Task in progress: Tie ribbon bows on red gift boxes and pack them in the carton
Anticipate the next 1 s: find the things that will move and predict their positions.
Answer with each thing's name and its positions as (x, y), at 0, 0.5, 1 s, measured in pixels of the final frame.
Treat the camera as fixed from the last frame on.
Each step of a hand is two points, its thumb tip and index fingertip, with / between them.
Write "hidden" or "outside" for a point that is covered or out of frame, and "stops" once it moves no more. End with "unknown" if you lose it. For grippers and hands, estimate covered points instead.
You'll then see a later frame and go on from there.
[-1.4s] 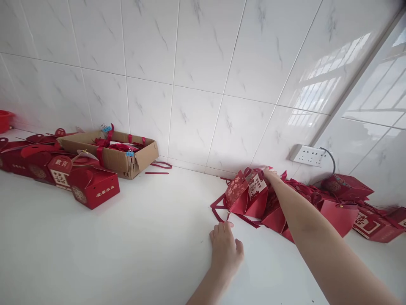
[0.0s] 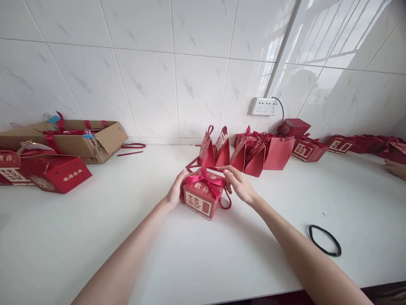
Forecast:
red gift box with ribbon bow and cord handle: (203, 194) (204, 203) (204, 203)
left hand: (186, 167)/(201, 174) (186, 170)/(190, 172) (196, 185)/(197, 174)
right hand: (224, 169)/(218, 175) (226, 167)/(230, 184) (216, 203)/(209, 178)

